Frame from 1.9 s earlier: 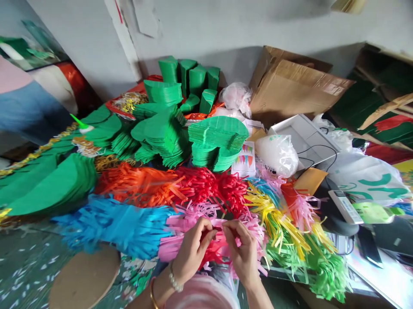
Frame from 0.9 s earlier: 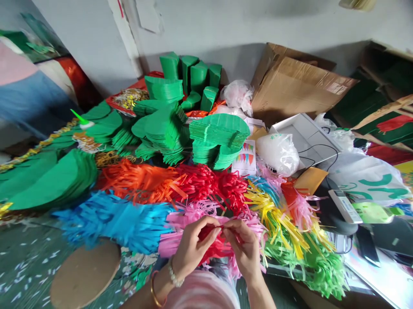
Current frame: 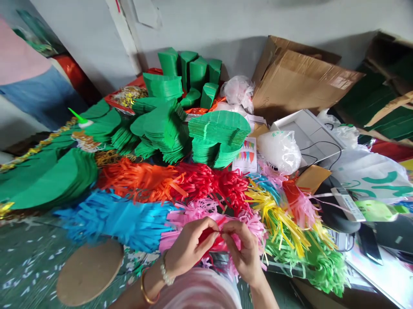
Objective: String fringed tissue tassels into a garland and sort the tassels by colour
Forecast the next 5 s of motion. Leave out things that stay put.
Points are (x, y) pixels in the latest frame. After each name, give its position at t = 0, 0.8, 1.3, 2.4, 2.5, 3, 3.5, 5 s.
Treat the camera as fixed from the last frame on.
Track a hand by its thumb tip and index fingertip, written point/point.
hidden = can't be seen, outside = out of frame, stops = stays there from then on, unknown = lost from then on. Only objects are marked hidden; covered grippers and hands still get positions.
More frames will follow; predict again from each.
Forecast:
red tissue tassel: (216, 241) (214, 242) (224, 246) (255, 206) (275, 193) (288, 185) stops
left hand: (217, 232)/(218, 235) (219, 235)/(220, 241) (230, 235)/(231, 234) unknown
right hand: (227, 236)/(223, 232) (227, 239)/(223, 235) (238, 239)/(231, 235) (288, 191)/(287, 192) (305, 187)/(305, 189) (227, 185)/(222, 181) (221, 191)/(223, 190) (221, 192)/(216, 185)

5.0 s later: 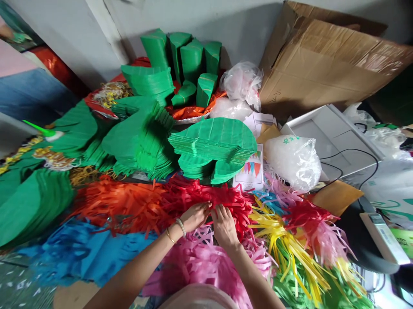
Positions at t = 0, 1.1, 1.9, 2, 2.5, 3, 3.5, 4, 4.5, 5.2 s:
red tissue tassel: (212, 204) (211, 200) (212, 197) (212, 197) (218, 198) (222, 199) (211, 198) (218, 196) (215, 197) (212, 192)
left hand: (206, 214)/(213, 213) (203, 204)/(209, 201) (201, 191)/(200, 189) (201, 190)/(200, 188) (209, 203)/(216, 198) (208, 203)/(215, 191) (200, 201)/(204, 192) (206, 199)/(215, 193) (205, 201)/(213, 197) (199, 189)/(200, 189)
right hand: (219, 219)/(213, 209) (220, 212)/(214, 199) (225, 194)/(225, 198) (224, 191)/(225, 196) (223, 190)/(224, 194) (237, 194)/(233, 185) (222, 204)/(221, 193) (224, 203)/(224, 193) (223, 203)/(218, 198) (225, 190)/(225, 192)

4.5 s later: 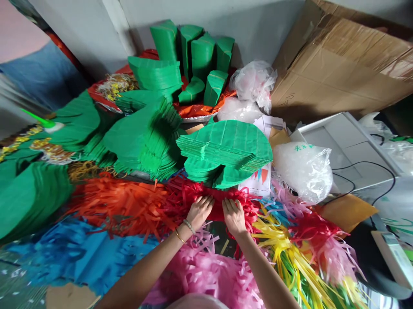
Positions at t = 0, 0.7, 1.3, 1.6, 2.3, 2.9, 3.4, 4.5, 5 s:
red tissue tassel: (218, 202) (216, 197) (216, 198) (218, 197) (217, 196) (215, 195) (217, 196) (225, 201) (217, 229)
left hand: (208, 206)/(216, 202) (203, 193)/(203, 192) (213, 200)/(219, 197) (210, 195)/(211, 196) (208, 196)/(213, 197) (212, 194)/(215, 196) (209, 194)/(209, 195) (217, 195)/(220, 198) (191, 236)/(196, 227)
right hand: (227, 209)/(222, 203) (230, 196)/(229, 197) (222, 202)/(219, 197) (225, 198)/(223, 197) (226, 198)/(223, 196) (220, 197)/(219, 197) (226, 194)/(227, 197) (235, 200)/(230, 198) (246, 208)/(243, 194)

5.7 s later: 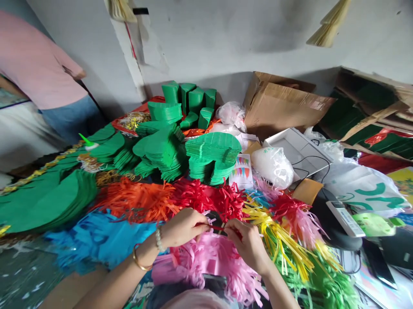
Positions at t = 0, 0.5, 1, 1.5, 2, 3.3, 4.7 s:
red tissue tassel: (217, 228) (218, 230) (214, 257) (207, 256) (191, 251) (209, 235) (213, 223)
left hand: (210, 226)/(204, 239) (216, 234)/(219, 241) (219, 228)/(227, 230) (214, 246)/(219, 238) (193, 238)/(196, 246) (211, 216)/(213, 218) (216, 219)/(217, 221)
right hand: (229, 229)/(227, 235) (226, 235)/(221, 236) (222, 246)/(217, 234) (217, 241)/(213, 247) (217, 221)/(215, 221) (220, 218)/(219, 217) (221, 224)/(221, 220)

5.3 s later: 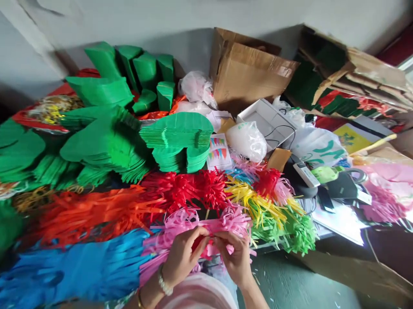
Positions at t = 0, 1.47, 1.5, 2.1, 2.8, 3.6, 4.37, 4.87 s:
red tissue tassel: (208, 245) (263, 216) (263, 212) (256, 185) (278, 142) (279, 147) stops
bunch of pink and orange tassels: (278, 191) (278, 191) (278, 191) (278, 191) (287, 157) (284, 161) stops
light green fringed tissue sheet: hidden hidden hidden (332, 179) (332, 179) (317, 210) (321, 216) (321, 219)
left hand: (206, 238)/(208, 241) (286, 206)/(283, 202) (284, 205)/(281, 200) (261, 183)/(265, 171) (283, 221)/(278, 209) (275, 222)/(273, 218) (283, 223)/(286, 222) (289, 230)/(288, 233)
right hand: (217, 240)/(211, 239) (298, 196)/(295, 198) (298, 193)/(296, 195) (277, 181)/(271, 173) (307, 163)/(310, 153) (284, 227)/(280, 226) (296, 231)/(291, 230) (293, 232)/(289, 232)

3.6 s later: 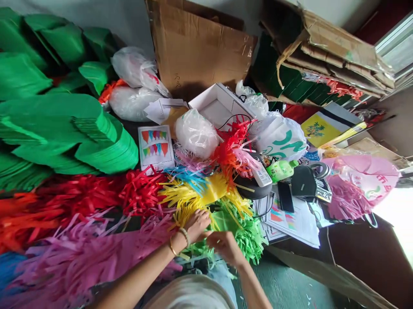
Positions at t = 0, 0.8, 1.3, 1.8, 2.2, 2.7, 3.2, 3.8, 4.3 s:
light green fringed tissue sheet: (225, 227) (237, 233) (237, 237) (235, 237) (239, 237) (238, 240) (235, 240) (233, 239) (234, 232)
left hand: (212, 231)/(210, 227) (222, 232)/(227, 231) (221, 243)/(220, 247) (216, 271)/(216, 276) (227, 243)/(229, 235) (224, 239)/(227, 236) (222, 239)/(225, 239) (219, 235)/(223, 233) (217, 235)/(223, 229)
right hand: (211, 241)/(208, 239) (234, 243)/(228, 241) (233, 243)/(229, 242) (235, 241)/(232, 244) (234, 239)/(232, 243) (236, 234)/(233, 238) (235, 240)/(229, 240) (233, 234)/(224, 227) (233, 232)/(235, 209)

